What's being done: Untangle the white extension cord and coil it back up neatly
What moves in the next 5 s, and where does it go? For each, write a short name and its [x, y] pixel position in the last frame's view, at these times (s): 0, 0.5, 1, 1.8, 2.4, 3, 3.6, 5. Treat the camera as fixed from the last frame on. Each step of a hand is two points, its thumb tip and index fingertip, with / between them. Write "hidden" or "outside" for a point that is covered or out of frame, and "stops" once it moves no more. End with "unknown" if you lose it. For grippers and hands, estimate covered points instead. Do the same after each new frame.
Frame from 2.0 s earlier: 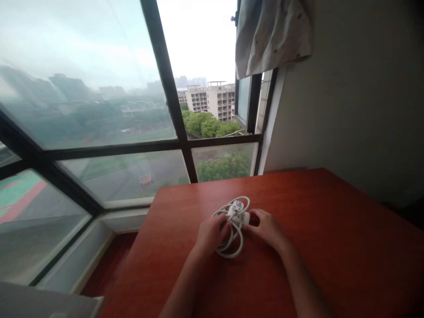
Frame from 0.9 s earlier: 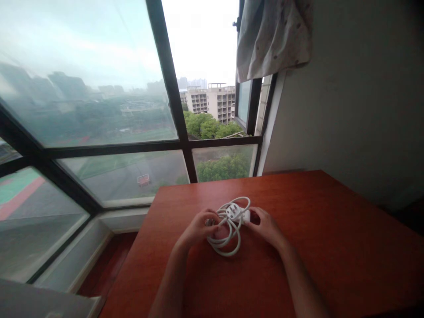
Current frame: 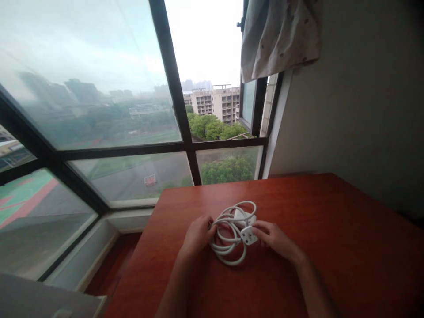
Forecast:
white extension cord: [234, 231] [239, 231] [243, 219] [242, 221] [235, 221] [236, 230] [237, 237] [231, 234]
left hand: [215, 226]/[214, 228] [223, 225]/[220, 224] [230, 221]/[230, 220] [218, 216]/[215, 213] [201, 207]/[204, 200] [207, 214]/[213, 206] [215, 224]/[225, 216] [202, 208]/[203, 214]
right hand: [252, 229]/[250, 234] [240, 232]/[236, 228] [238, 235]/[235, 233] [228, 246]/[227, 238] [225, 258]/[227, 251] [253, 217]/[249, 214] [250, 223]/[250, 224] [281, 208]/[278, 210]

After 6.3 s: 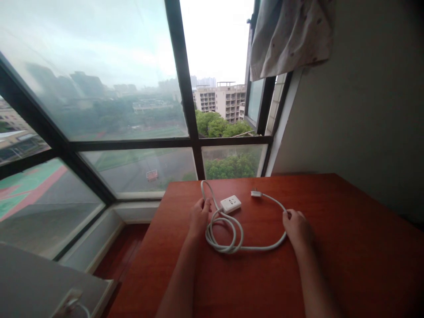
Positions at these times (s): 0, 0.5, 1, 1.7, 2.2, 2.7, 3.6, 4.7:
white extension cord: [235, 222] [236, 223] [238, 225] [238, 232] [238, 231] [237, 231] [241, 229] [231, 225]
left hand: [209, 199]/[211, 208] [216, 204]/[216, 211] [219, 208]/[219, 209] [227, 245]/[230, 248] [232, 246]/[235, 243] [221, 241]/[225, 231] [234, 242]/[236, 237] [191, 242]/[192, 243]
right hand: [286, 213]/[285, 213] [283, 213]/[283, 207] [289, 222]/[283, 212] [290, 240]/[278, 231] [268, 233]/[258, 225] [257, 227]/[252, 220] [241, 240]/[239, 226] [253, 234]/[249, 222]

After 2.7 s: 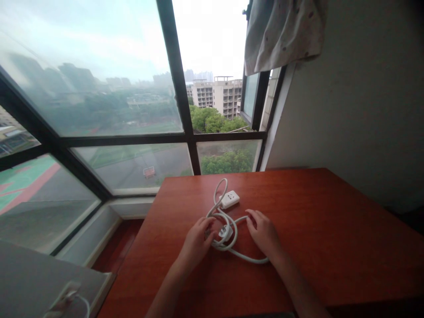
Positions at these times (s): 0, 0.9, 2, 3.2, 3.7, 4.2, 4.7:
white extension cord: [231, 223] [234, 221] [225, 218] [228, 221] [224, 218] [220, 216] [218, 221]
left hand: [215, 233]/[219, 223] [227, 233]/[229, 228] [186, 234]/[187, 236] [226, 230]/[225, 230] [209, 232]/[205, 238] [201, 220]/[195, 225] [187, 215]/[183, 219]
right hand: [249, 219]/[245, 212] [234, 231]/[233, 218] [245, 226]/[242, 215] [245, 225]/[249, 213] [248, 220]/[248, 212] [244, 219]/[246, 226] [245, 219]/[241, 229]

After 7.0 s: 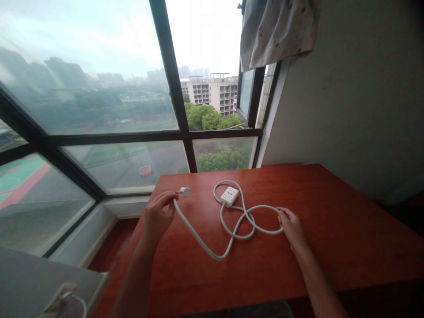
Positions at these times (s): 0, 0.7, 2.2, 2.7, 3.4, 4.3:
white extension cord: [237, 223] [234, 227] [229, 213] [220, 217] [210, 214] [221, 225]
left hand: [174, 202]/[179, 198] [180, 212]/[181, 209] [222, 232]/[221, 228] [196, 229]/[192, 211] [144, 233]/[137, 225] [232, 260]/[226, 248]

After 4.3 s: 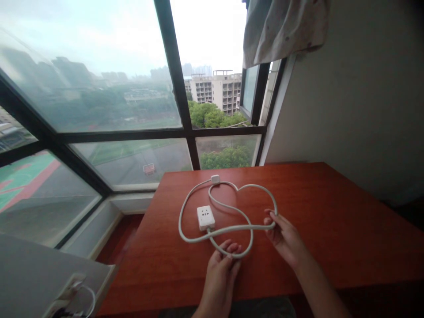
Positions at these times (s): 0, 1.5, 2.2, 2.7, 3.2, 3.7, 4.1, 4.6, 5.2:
white extension cord: [224, 221] [230, 216] [234, 209] [234, 221] [229, 220] [230, 218] [230, 218] [232, 217] [239, 207]
left hand: [235, 255]/[228, 243] [233, 238]/[238, 238] [215, 161]/[217, 164] [271, 188]/[274, 189] [270, 218]/[274, 218] [211, 215]/[212, 213] [201, 252]/[202, 240] [195, 239]/[193, 228] [197, 213]/[193, 204]
right hand: [269, 215]/[267, 212] [287, 226]/[284, 221] [268, 220]/[263, 212] [255, 233]/[250, 231] [256, 235]/[250, 228] [269, 219]/[266, 216] [251, 214]/[252, 197] [244, 211]/[239, 194] [261, 197]/[253, 191]

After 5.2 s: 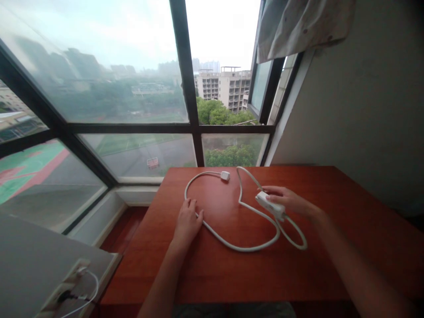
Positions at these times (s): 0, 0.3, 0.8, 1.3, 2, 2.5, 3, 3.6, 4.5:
white extension cord: [242, 206] [243, 220] [251, 220] [241, 215] [243, 204] [238, 211] [233, 216] stops
left hand: [200, 210]/[196, 200] [209, 208]/[206, 199] [205, 217]/[203, 210] [202, 210]/[196, 201] [208, 202]/[206, 193] [199, 206]/[203, 201] [192, 204]/[194, 199] [184, 203]/[184, 199] [186, 205]/[188, 199]
right hand: [267, 198]/[258, 191] [265, 207]/[251, 200] [258, 193]/[243, 194] [262, 207]/[247, 200] [280, 188]/[278, 181] [250, 216]/[245, 217] [259, 210]/[254, 209] [285, 207]/[280, 200] [274, 194]/[280, 184]

